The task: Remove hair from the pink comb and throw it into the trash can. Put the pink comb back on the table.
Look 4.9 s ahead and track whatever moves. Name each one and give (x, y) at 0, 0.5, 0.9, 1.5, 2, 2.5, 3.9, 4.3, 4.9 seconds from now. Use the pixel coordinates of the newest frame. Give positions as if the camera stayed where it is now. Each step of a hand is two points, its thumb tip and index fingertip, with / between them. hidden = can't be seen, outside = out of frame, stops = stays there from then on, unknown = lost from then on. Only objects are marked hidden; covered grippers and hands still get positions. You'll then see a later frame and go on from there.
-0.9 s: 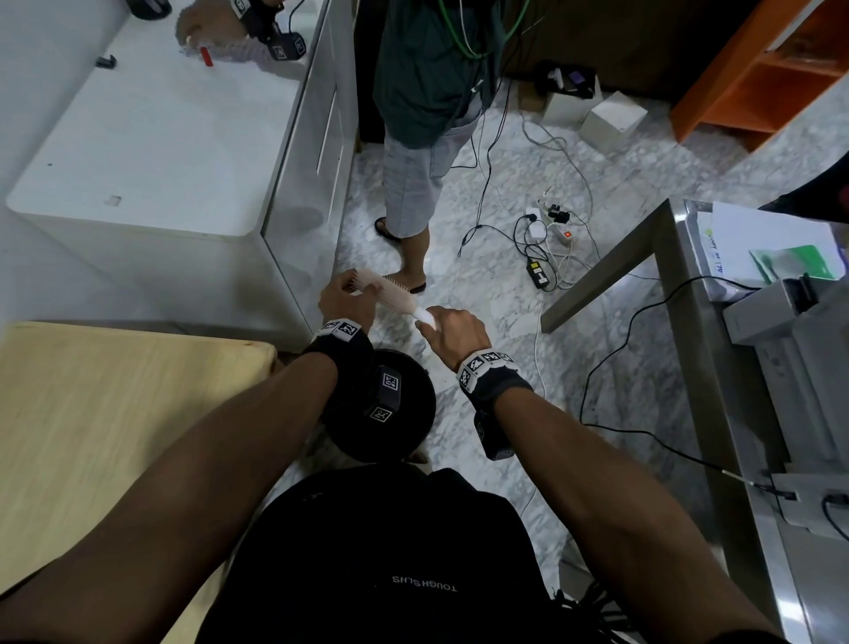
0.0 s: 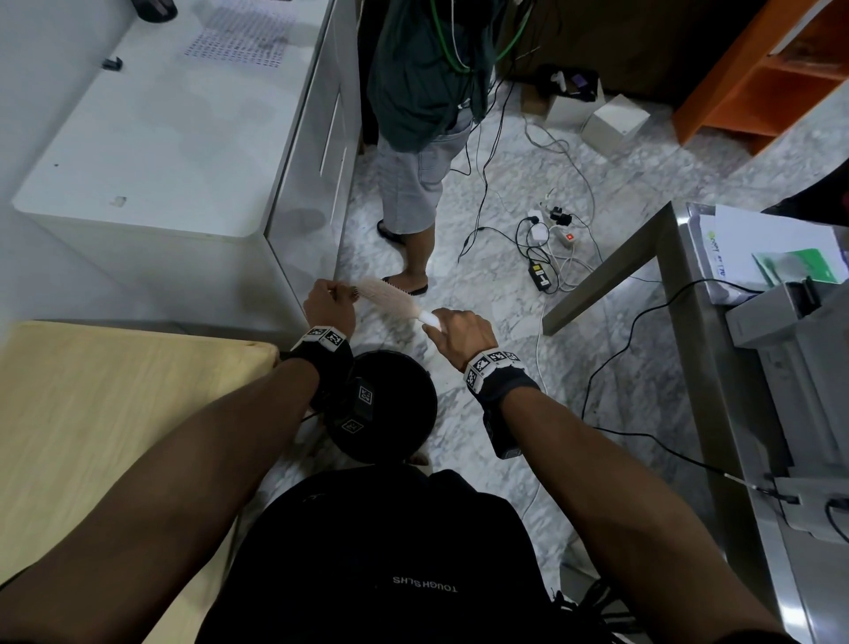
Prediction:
pink comb: (399, 303) (415, 300) (454, 283) (438, 313) (418, 317) (409, 308) (455, 329) (436, 335) (193, 348)
left hand: (343, 284)/(340, 290) (379, 293)/(386, 307) (368, 337)/(369, 345) (387, 356)/(381, 347) (419, 324)/(368, 284) (395, 295)/(373, 284) (382, 345)/(379, 359) (381, 359)/(370, 358) (147, 435)/(133, 439)
right hand: (429, 327)/(436, 322) (443, 323)/(454, 321) (473, 311)/(486, 311) (463, 337)/(473, 333) (447, 340)/(456, 336) (436, 324)/(443, 319) (479, 354)/(490, 353) (456, 356)/(462, 348) (238, 361)/(238, 356)

